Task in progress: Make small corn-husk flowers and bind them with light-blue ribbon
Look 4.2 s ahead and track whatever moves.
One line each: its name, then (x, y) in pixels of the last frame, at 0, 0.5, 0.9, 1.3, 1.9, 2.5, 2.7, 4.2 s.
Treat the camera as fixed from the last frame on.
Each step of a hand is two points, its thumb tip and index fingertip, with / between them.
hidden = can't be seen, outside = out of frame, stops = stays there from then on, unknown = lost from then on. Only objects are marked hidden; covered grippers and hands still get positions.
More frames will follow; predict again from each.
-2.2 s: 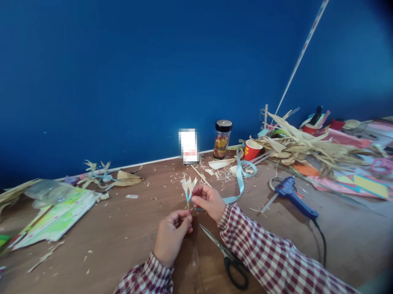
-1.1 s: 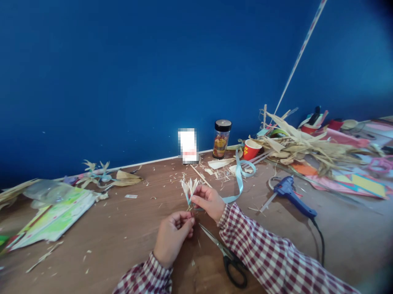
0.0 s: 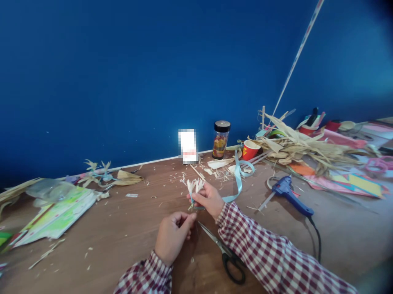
corn-husk flower bunch: (194, 192) (193, 193) (192, 193) (192, 194) (190, 194) (187, 194) (186, 196) (185, 198)
left hand: (194, 216)/(193, 222) (188, 203)/(192, 202) (192, 208)/(193, 212) (192, 208)/(192, 214) (190, 207)/(190, 216) (185, 204)/(186, 211) (184, 202)/(184, 205) (184, 206)/(184, 205)
right hand: (192, 194)/(193, 187) (191, 195)/(191, 188) (190, 196)/(190, 189) (190, 197)/(190, 188) (190, 195)/(188, 192) (188, 200)/(187, 197) (187, 203)/(187, 197) (185, 206)/(186, 201)

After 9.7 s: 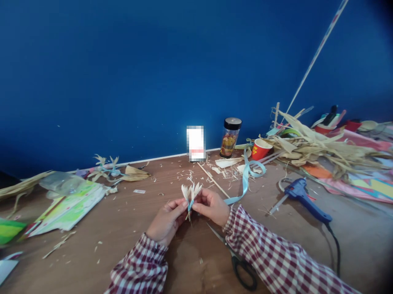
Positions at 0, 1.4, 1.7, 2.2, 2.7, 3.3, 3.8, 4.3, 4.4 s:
corn-husk flower bunch: (190, 198) (186, 187) (184, 189) (181, 187) (184, 188) (186, 188) (189, 189) stops
left hand: (189, 203)/(190, 200) (190, 206)/(192, 201) (187, 204)/(189, 201) (184, 209)/(187, 209) (186, 207)/(188, 205) (186, 207)/(187, 206) (190, 207)/(191, 206) (192, 207)/(193, 207) (193, 207)/(194, 207)
right hand: (193, 207)/(191, 200) (188, 213)/(191, 215) (193, 213)/(193, 209) (207, 205)/(204, 190) (234, 171)/(230, 187) (209, 216)/(208, 212) (201, 200)/(197, 198) (201, 195)/(202, 201) (199, 197)/(199, 202)

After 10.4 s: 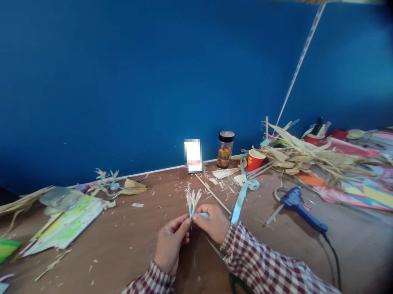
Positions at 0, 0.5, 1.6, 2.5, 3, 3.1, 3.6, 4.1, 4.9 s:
left hand: (190, 220)/(191, 215) (191, 220)/(190, 217) (192, 220)/(192, 217) (195, 222)/(197, 220) (197, 223)/(198, 227) (198, 223)/(198, 227) (193, 220)/(194, 219) (194, 222)/(189, 214) (194, 222)/(194, 225)

